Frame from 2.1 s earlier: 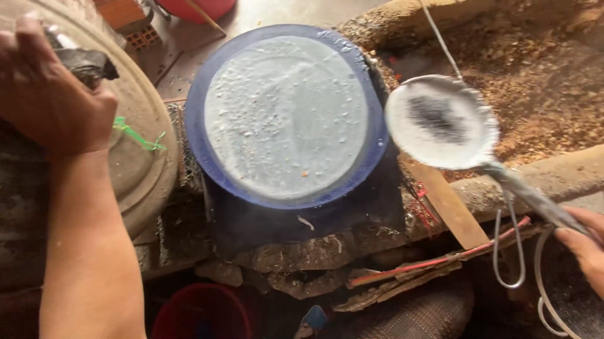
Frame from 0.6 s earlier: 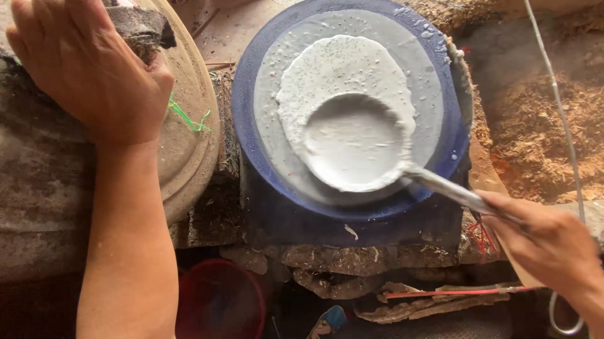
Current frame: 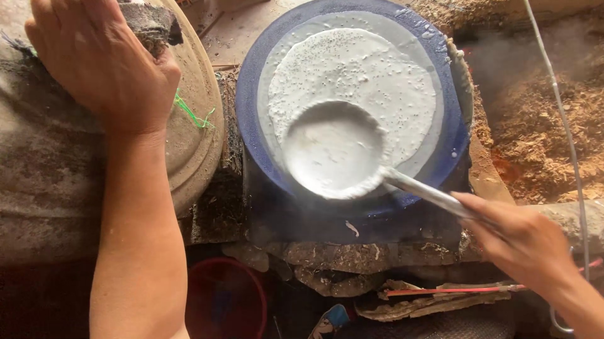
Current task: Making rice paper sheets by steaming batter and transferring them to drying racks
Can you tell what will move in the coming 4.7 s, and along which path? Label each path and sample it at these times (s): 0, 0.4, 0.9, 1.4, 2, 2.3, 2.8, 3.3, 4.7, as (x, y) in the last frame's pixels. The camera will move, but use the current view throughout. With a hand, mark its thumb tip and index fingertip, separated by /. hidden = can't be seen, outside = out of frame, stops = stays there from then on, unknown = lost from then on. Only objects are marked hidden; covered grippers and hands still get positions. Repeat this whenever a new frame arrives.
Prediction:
metal ladle: (349, 155) (382, 59) (323, 163) (402, 89) (303, 128) (367, 178) (370, 64) (387, 167) (315, 101)
right hand: (466, 224)/(456, 194) (463, 120)/(457, 110) (439, 224)/(428, 194) (492, 155)/(487, 143) (401, 178)/(393, 161) (493, 253)/(481, 218) (452, 121)/(445, 119) (509, 240)/(502, 210) (404, 152)/(395, 137)

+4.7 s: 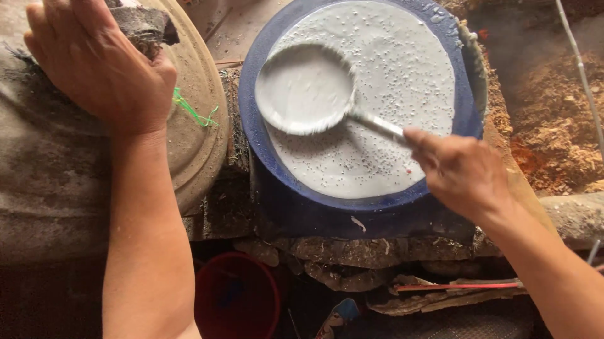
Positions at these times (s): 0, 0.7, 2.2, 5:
metal ladle: (319, 97) (398, 55) (325, 147) hidden
large domed metal lid: (97, 127) (103, 123) (104, 124) (348, 97)
left hand: (156, 54)/outside (142, 63)/(82, 2) (145, 56)/(91, 15) (343, 13)/outside
right hand: (413, 147)/(404, 131) (489, 117)/(483, 103) (444, 206)/(432, 178) unknown

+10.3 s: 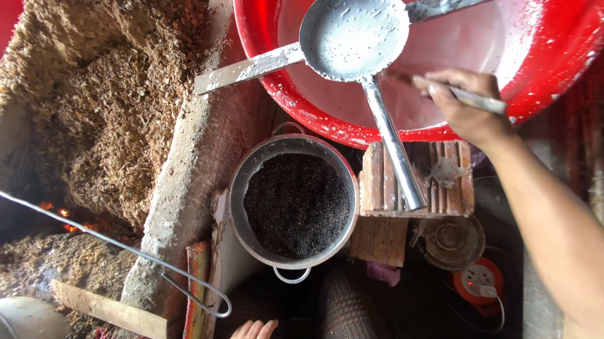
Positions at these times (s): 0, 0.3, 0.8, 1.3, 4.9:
wooden stirring stick with blue tape: (444, 90) (447, 60) (536, 95) (486, 126) hidden
right hand: (432, 83)/(425, 82) (435, 47)/(431, 42) (551, 109)/(541, 105) (501, 125)/(485, 123) unknown

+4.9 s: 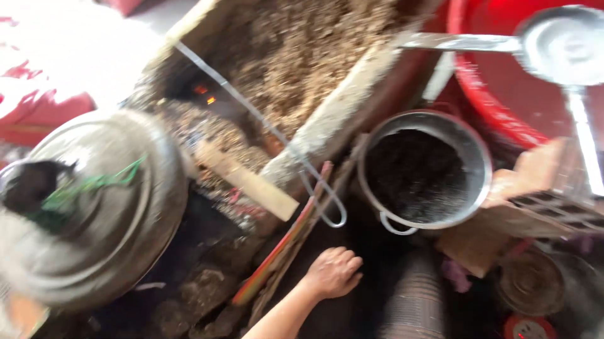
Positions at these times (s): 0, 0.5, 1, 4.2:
long metal rod with looped handle: (264, 121) (264, 121) (264, 121) (331, 89)

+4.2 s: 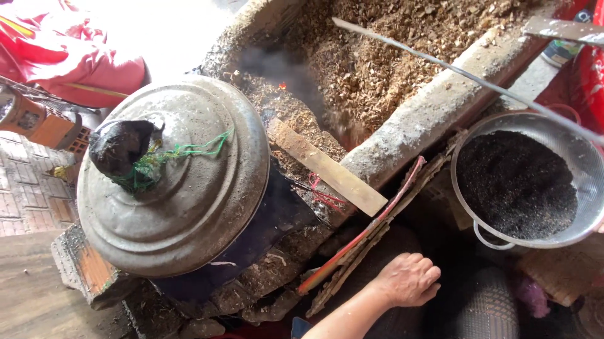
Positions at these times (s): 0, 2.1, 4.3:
left hand: (438, 286)/(429, 277) outside unknown
right hand: (567, 172)/(554, 142) outside unknown

